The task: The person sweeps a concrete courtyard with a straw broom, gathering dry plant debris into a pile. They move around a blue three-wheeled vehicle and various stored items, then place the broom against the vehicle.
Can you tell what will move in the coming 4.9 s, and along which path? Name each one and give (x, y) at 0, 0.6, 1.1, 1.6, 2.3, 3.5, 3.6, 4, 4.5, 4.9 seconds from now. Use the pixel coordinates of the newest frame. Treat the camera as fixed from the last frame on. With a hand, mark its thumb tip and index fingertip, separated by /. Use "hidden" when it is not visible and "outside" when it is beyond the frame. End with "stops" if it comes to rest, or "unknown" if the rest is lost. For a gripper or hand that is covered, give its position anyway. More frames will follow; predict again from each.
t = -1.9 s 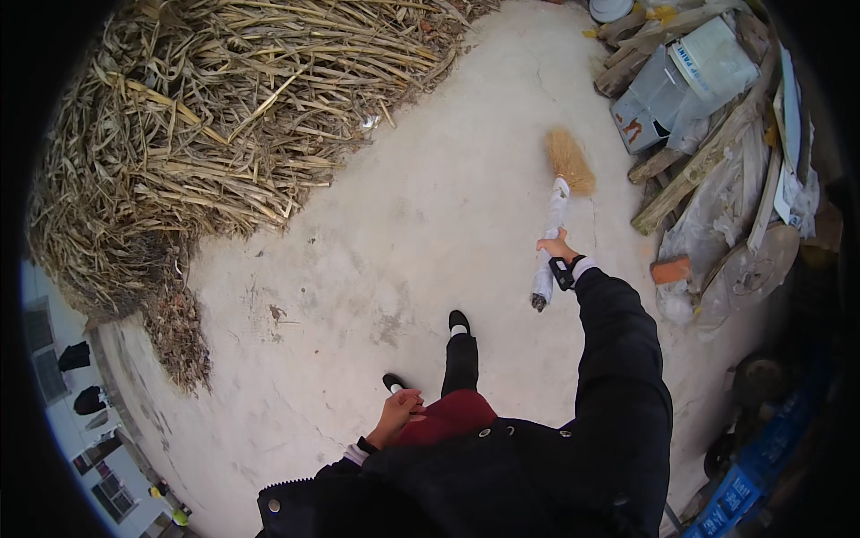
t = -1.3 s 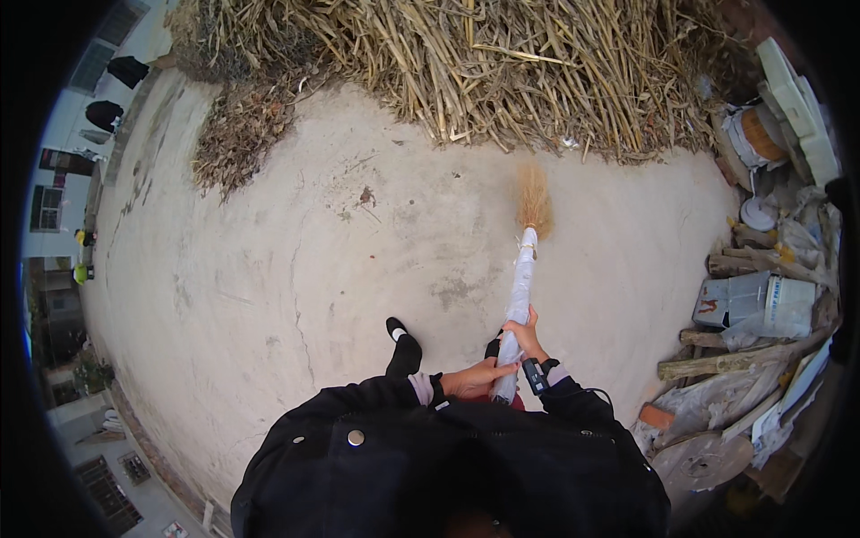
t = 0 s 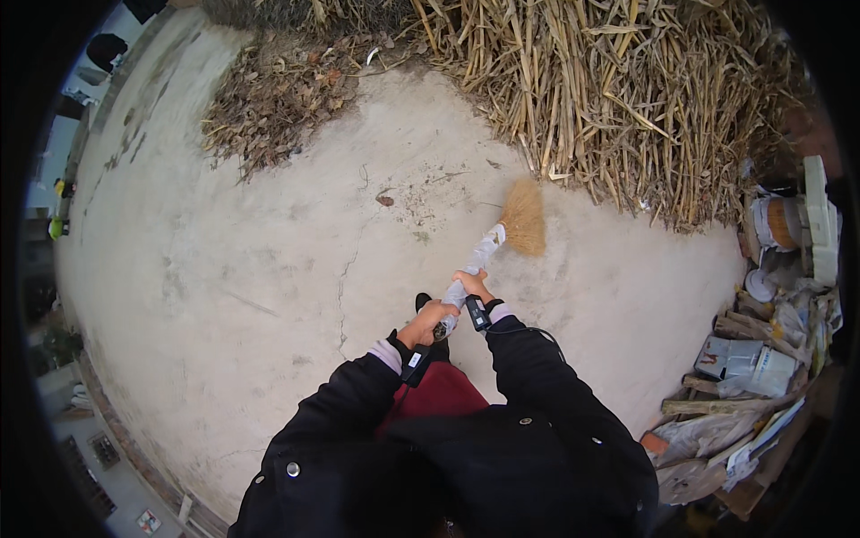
straw broom with white-wrapped handle: (490, 245) (471, 251) (319, 181) (388, 314) (354, 196) (259, 167) (236, 152) (182, 139) (230, 95) (209, 84)
left hand: (458, 312)/(460, 311) (409, 334)/(417, 323) (306, 286)/(301, 249) (306, 344)/(321, 339) (279, 297)/(297, 264) (211, 257)/(221, 225) (194, 259)/(201, 224) (170, 226)/(164, 202) (189, 154)/(200, 132) (163, 154)/(172, 130)
right hand: (454, 275)/(481, 269) (432, 294)/(469, 290) (316, 236)/(345, 218) (377, 323)/(394, 328) (320, 248)/(361, 241) (252, 211)/(276, 209) (230, 195)/(254, 193) (184, 179)/(202, 176) (232, 130)/(240, 137) (208, 126)/(223, 125)

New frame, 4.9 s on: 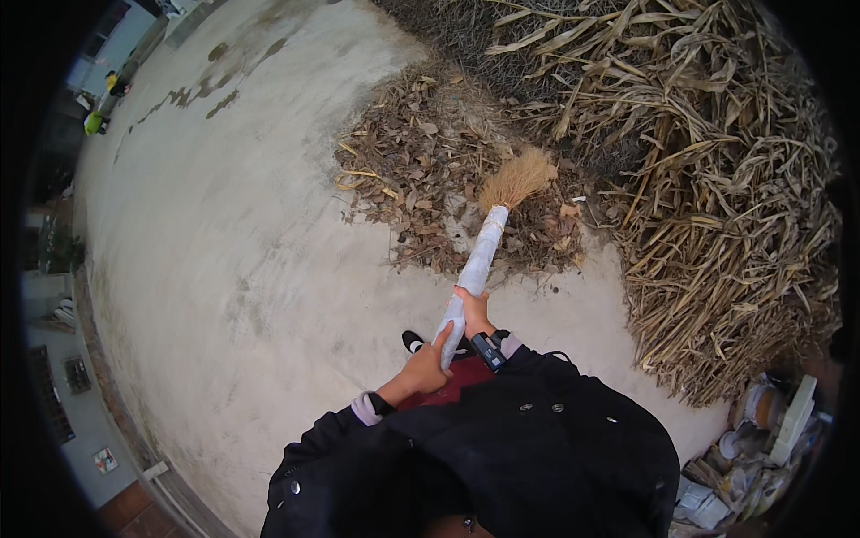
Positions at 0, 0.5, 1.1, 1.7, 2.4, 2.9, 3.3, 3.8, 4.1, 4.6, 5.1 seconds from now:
straw broom with white-wrapped handle: (486, 242) (443, 268) (532, 265) (536, 222) (542, 238) (518, 275) (502, 238) (378, 255) (339, 303) (352, 303) (344, 211)
left hand: (445, 372)/(447, 324) (410, 376)/(406, 334) (486, 338)/(501, 304) (492, 324)/(503, 284) (485, 333)/(506, 297) (433, 374)/(455, 328) (410, 373)/(432, 323) (360, 407)/(347, 355) (373, 390)/(350, 360) (343, 420)/(338, 374) (308, 338)/(302, 290)
right hand: (457, 289)/(471, 291) (413, 305)/(430, 313) (512, 280)/(507, 285) (513, 251)/(501, 259) (517, 265)/(504, 270) (479, 302)/(472, 303) (502, 262)/(477, 262) (364, 301)/(365, 305) (344, 334)/(350, 337) (443, 292)/(434, 308) (356, 225)/(347, 235)

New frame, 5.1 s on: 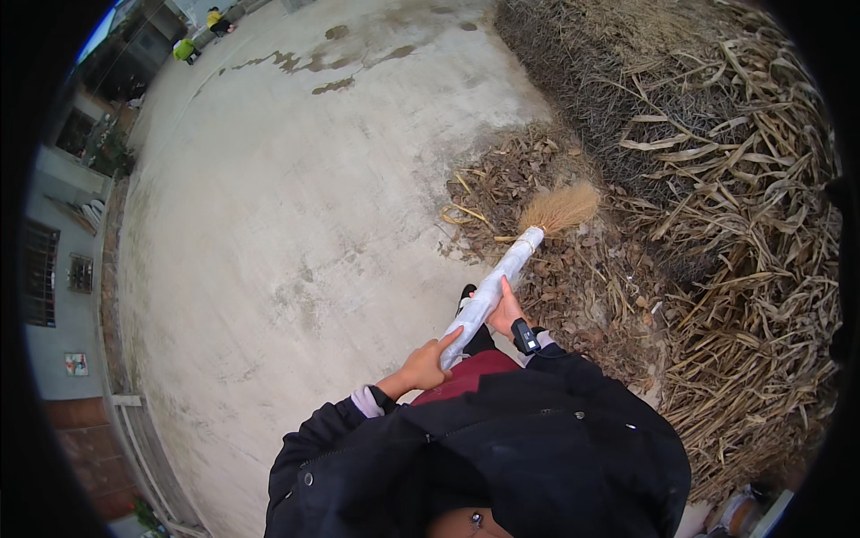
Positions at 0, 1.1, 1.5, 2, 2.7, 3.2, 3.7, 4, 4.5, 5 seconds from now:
straw broom with white-wrapped handle: (512, 262) (378, 121) (318, 157) (343, 113) (384, 74) (417, 40) (472, 47) (489, 27) (492, 32) (383, 92)
left hand: (448, 375)/(460, 327) (355, 180)/(352, 161) (334, 185)/(323, 184) (319, 162)/(318, 144) (366, 97)/(364, 90) (374, 53)/(385, 49) (426, 35)/(443, 38) (427, 10)/(449, 13) (431, 0)/(454, 7) (397, 30)/(402, 51)
right hand: (507, 277)/(486, 280) (374, 157)/(380, 161) (324, 177)/(328, 185) (335, 142)/(339, 150) (377, 97)/(382, 107) (403, 61)/(409, 70) (453, 61)/(456, 74) (460, 36)/(465, 52) (473, 34)/(474, 49) (407, 100)/(397, 109)

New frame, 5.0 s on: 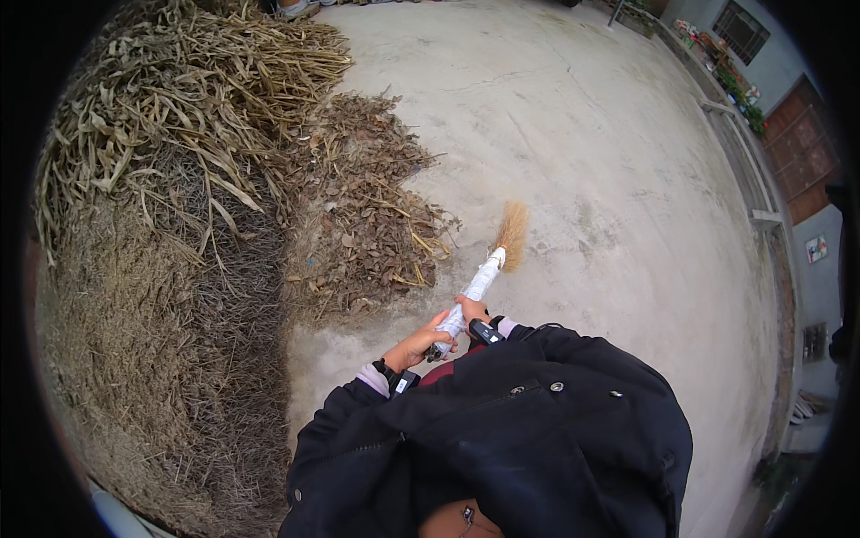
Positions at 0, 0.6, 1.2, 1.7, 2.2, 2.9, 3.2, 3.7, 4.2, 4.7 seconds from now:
straw broom with white-wrapped handle: (488, 273) (505, 215) (541, 182) (511, 131) (501, 113) (490, 87) (466, 58) (469, 52) (482, 27) (434, 22)
left hand: (450, 341)/(451, 316) (517, 242)/(510, 231) (532, 202)/(518, 199) (526, 163)/(511, 154) (529, 130)/(520, 126) (504, 82)/(497, 86) (498, 63)/(480, 67) (494, 49)/(481, 53) (491, 25)/(483, 32) (472, 15)/(466, 21)
right hand: (457, 300)/(471, 306) (482, 240)/(481, 248) (516, 204)/(525, 211) (501, 157)/(507, 163) (500, 130)/(500, 140) (484, 105)/(493, 114) (473, 72)/(476, 80) (473, 64)/(476, 72) (480, 39)/(487, 44) (450, 28)/(447, 35)

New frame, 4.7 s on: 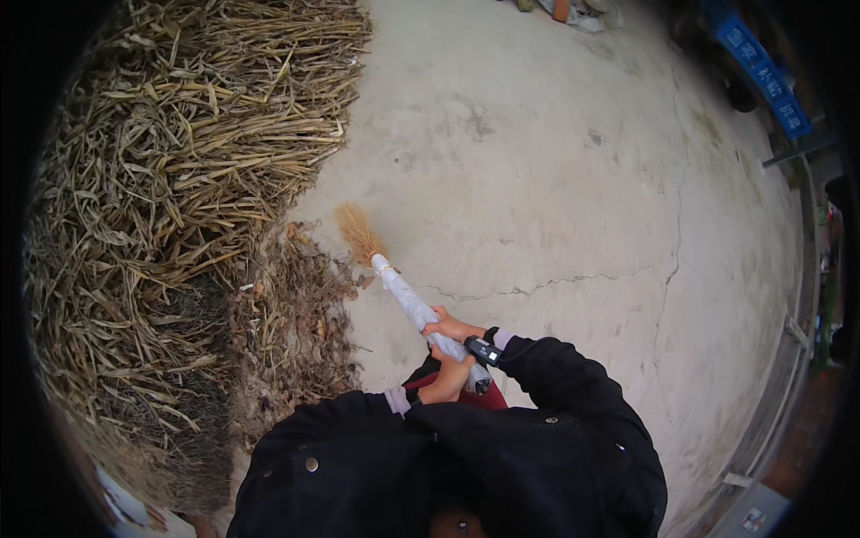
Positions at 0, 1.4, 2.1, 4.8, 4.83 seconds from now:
straw broom with white-wrapped handle: (400, 289) (492, 139) (652, 28) outside outside
left hand: (475, 355)/(464, 338) (453, 165)/(452, 163) (660, 54)/(647, 54) outside outside
right hand: (425, 328)/(431, 308) (555, 178)/(538, 155) (632, 48)/(643, 54) outside outside

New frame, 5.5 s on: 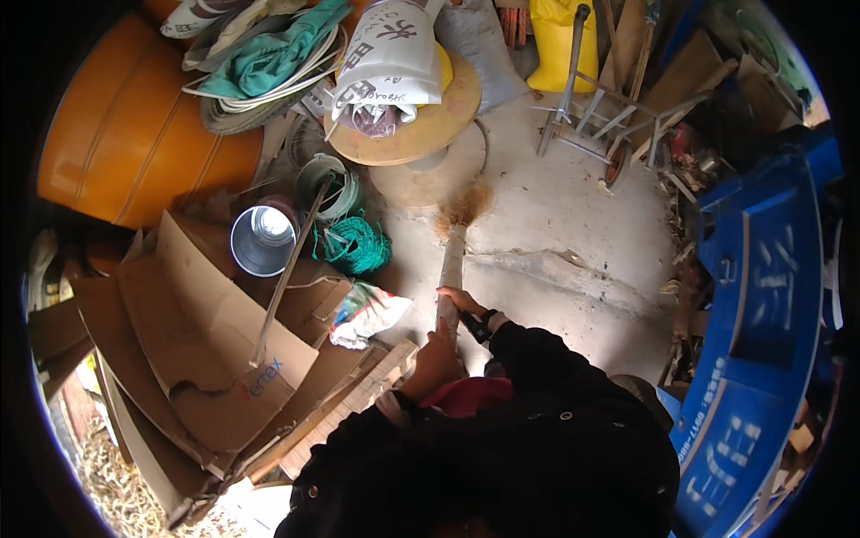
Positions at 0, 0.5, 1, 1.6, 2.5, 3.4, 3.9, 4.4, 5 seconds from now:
straw broom with white-wrapped handle: (453, 262) (473, 211) (526, 189) (567, 204) (586, 155) (616, 229) (612, 221) (604, 216) (600, 239)
left hand: (455, 358)/(440, 317) (428, 288)/(432, 251) (456, 220)/(470, 194) (483, 171)/(513, 162) (527, 157)/(548, 148) (548, 197)/(566, 187) (578, 232)/(574, 237) (547, 212)/(556, 205) (546, 226)/(564, 217)
right hand: (437, 289)/(435, 294) (450, 244)/(447, 249) (490, 216)/(484, 222) (523, 211)/(513, 226) (558, 167)/(548, 168) (594, 238)/(593, 247) (576, 231)/(570, 235) (566, 212)/(566, 223) (568, 238)/(564, 241)

